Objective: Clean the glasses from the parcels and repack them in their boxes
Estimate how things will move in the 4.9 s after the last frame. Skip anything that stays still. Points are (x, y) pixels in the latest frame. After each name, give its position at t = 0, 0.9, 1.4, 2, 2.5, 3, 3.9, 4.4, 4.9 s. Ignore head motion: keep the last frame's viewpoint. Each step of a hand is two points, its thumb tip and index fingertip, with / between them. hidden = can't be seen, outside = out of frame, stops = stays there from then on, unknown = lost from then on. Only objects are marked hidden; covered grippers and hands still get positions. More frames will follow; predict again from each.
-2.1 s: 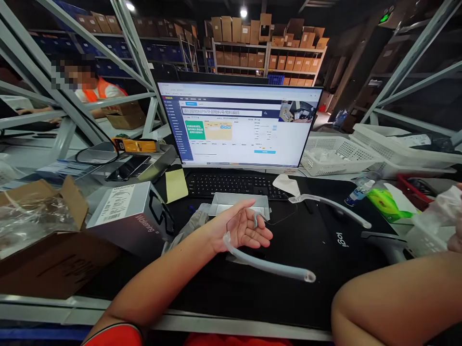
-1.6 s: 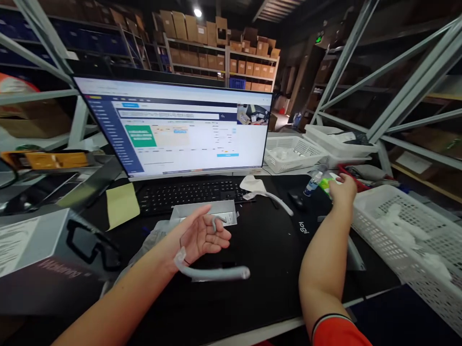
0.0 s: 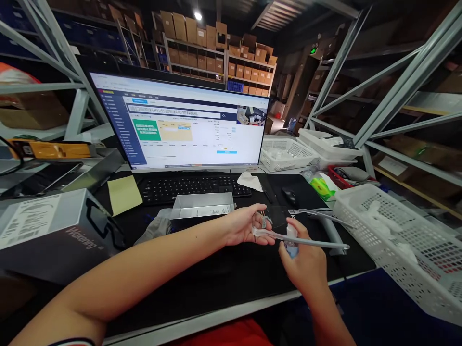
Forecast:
thin-rimmed glasses with grey arms: hidden (282, 213) (256, 201) (243, 192) (238, 191) (227, 185) (224, 189) (231, 186) (226, 184)
small clear spray bottle: (292, 240) (299, 262) (321, 192) (309, 178) (288, 158) stops
white wipe: (326, 181) (326, 181) hidden hidden (336, 162) (273, 173) (225, 171) (239, 160) (238, 159)
right hand: (287, 240)/(288, 219) (286, 256)/(298, 231) (306, 189)/(312, 184) (312, 171)/(316, 173) (334, 158)/(351, 145) (270, 176)/(267, 169) (232, 184)/(219, 186) (245, 171)/(232, 167) (244, 172)/(231, 166)

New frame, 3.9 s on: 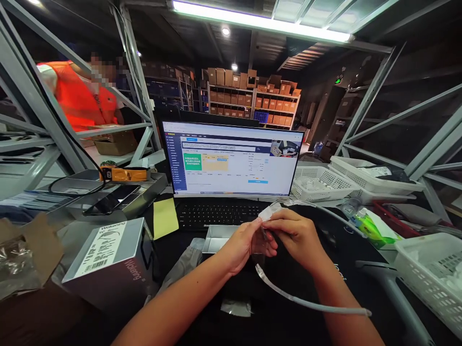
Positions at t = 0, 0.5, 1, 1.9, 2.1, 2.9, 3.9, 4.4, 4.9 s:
thin-rimmed glasses with grey arms: (266, 231) (273, 229) (268, 226) (259, 221) (264, 222) (264, 227) (259, 217) (254, 213) (254, 211)
white wipe: (269, 212) (281, 201) (281, 201) (266, 219) (273, 205) (261, 219) (249, 239) (249, 228) (242, 241)
left hand: (264, 216)/(271, 239) (268, 219)/(273, 241) (264, 215)/(269, 236) (255, 209)/(261, 228) (260, 212)/(265, 233) (257, 217)/(271, 241) (254, 208)/(261, 226) (248, 204)/(260, 219) (248, 203)/(258, 218)
right hand: (274, 225)/(261, 227) (289, 213)/(274, 207) (287, 213)/(274, 207) (274, 219)/(261, 218) (282, 216)/(270, 211) (272, 228)/(261, 233) (253, 247)/(244, 253) (256, 233)/(245, 230) (248, 241)/(243, 245)

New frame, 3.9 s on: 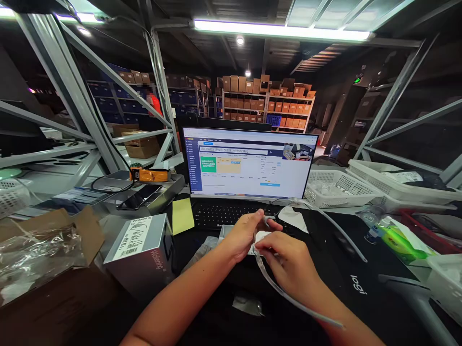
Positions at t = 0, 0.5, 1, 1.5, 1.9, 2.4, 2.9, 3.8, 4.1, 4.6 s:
thin-rimmed glasses with grey arms: (271, 218) (267, 214) (267, 212) (271, 215) (265, 210) (255, 201) (264, 206) (263, 208) (260, 204) (275, 220)
white wipe: (261, 239) (261, 228) (256, 241) (264, 225) (260, 228) (283, 250) (267, 234) (266, 237) (274, 269) (282, 220)
left hand: (266, 208)/(273, 227) (261, 204)/(272, 220) (261, 204)/(270, 219) (266, 207)/(278, 220) (258, 200)/(267, 213) (244, 193)/(257, 208) (250, 200)/(265, 217) (252, 199)/(262, 220) (246, 196)/(259, 218) (262, 208)/(274, 232)
right hand: (265, 247)/(257, 252) (268, 233)/(258, 230) (261, 241)/(255, 244) (270, 234)/(260, 224) (263, 231)/(257, 231) (277, 240)/(276, 237) (268, 222)/(269, 221) (270, 234)/(275, 232) (275, 264)/(276, 257) (275, 226)/(278, 227)

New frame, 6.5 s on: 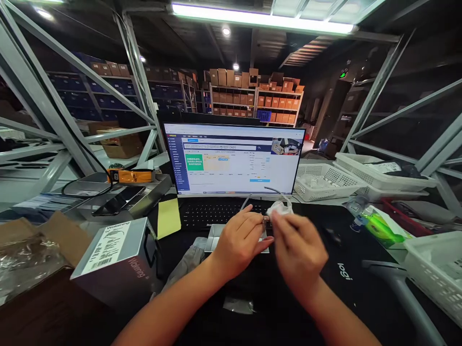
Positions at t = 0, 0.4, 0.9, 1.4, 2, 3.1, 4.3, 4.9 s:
thin-rimmed glasses with grey arms: (267, 217) (270, 219) (269, 218) (258, 211) (259, 212) (257, 205) (257, 219) (255, 215)
white wipe: (277, 210) (283, 205) (286, 203) (262, 218) (273, 214) (283, 210) (279, 207) (273, 208)
left hand: (272, 238)/(270, 229) (276, 240)/(271, 233) (275, 238)/(270, 229) (264, 226)/(260, 217) (267, 228)/(261, 220) (238, 217)/(245, 198) (247, 217)/(251, 213) (245, 215)/(249, 211)
right hand: (278, 223)/(271, 211) (289, 209)/(281, 200) (292, 209)/(284, 200) (274, 225)/(260, 216) (279, 215)/(271, 209) (284, 213)/(291, 216) (282, 217)/(278, 221) (277, 213)/(271, 214)

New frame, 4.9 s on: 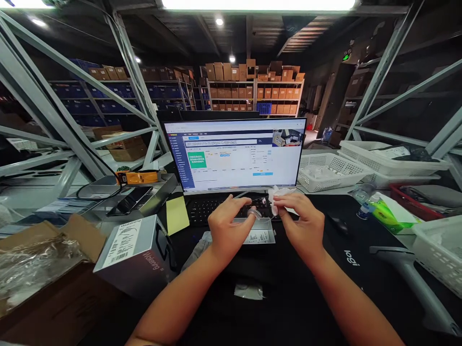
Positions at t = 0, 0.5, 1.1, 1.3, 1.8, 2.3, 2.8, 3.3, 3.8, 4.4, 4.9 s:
thin-rimmed glasses with grey arms: (258, 207) (252, 205) (250, 206) (255, 205) (251, 211) (248, 205) (246, 206) (243, 205) (245, 207) (248, 203) (244, 199)
white wipe: (276, 199) (260, 208) outside hidden hidden hidden hidden hidden hidden hidden hidden
white tissue: (397, 207) (397, 207) (397, 207) (397, 207) (414, 192) (433, 175) (308, 188) (230, 218) (237, 214) (248, 207) (250, 205)
left hand: (250, 207)/(253, 203) (247, 206)/(249, 200) (244, 200)/(242, 193) (247, 201)/(245, 194) (248, 206)/(245, 198) (245, 201)/(242, 194) (241, 204)/(239, 197) (239, 207)/(239, 197) (249, 209)/(242, 193) (240, 205)/(241, 187) (239, 203)/(238, 185)
right hand: (281, 203)/(274, 205) (267, 220)/(257, 223) outside outside unknown

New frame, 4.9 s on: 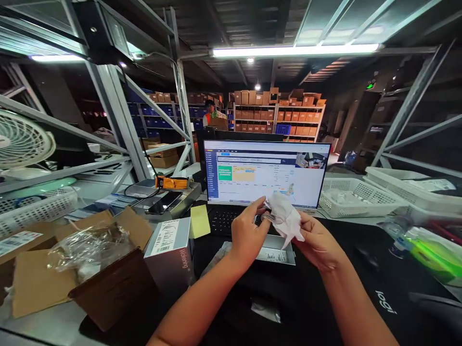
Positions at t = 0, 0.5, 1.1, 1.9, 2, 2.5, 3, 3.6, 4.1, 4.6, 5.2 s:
thin-rimmed glasses with grey arms: (270, 213) (275, 215) (275, 216) (284, 224) (278, 221) (283, 223) (286, 226) (277, 221) (282, 224) (277, 228) (277, 233)
white tissue: (284, 217) (285, 221) (282, 223) (307, 214) (297, 217) (303, 216) (307, 216) (291, 222) (307, 215) (308, 234) (281, 243)
left hand: (265, 217)/(266, 199) (276, 222)/(274, 204) (270, 219)/(270, 201) (275, 224)/(282, 208) (272, 223)/(276, 205) (276, 224)/(279, 207) (278, 225)/(281, 209) (269, 223)/(271, 204) (273, 224)/(281, 208) (269, 233)/(287, 218) (279, 229)/(287, 230)
right hand: (289, 232)/(281, 211) (284, 219)/(291, 216) (276, 229)/(285, 236) (305, 210)/(309, 212) (295, 216)/(302, 226) (297, 216)/(303, 218) (304, 213)/(308, 216) (288, 223)/(294, 232) (302, 212)/(307, 210) (315, 235)/(334, 237) (294, 247)/(303, 246)

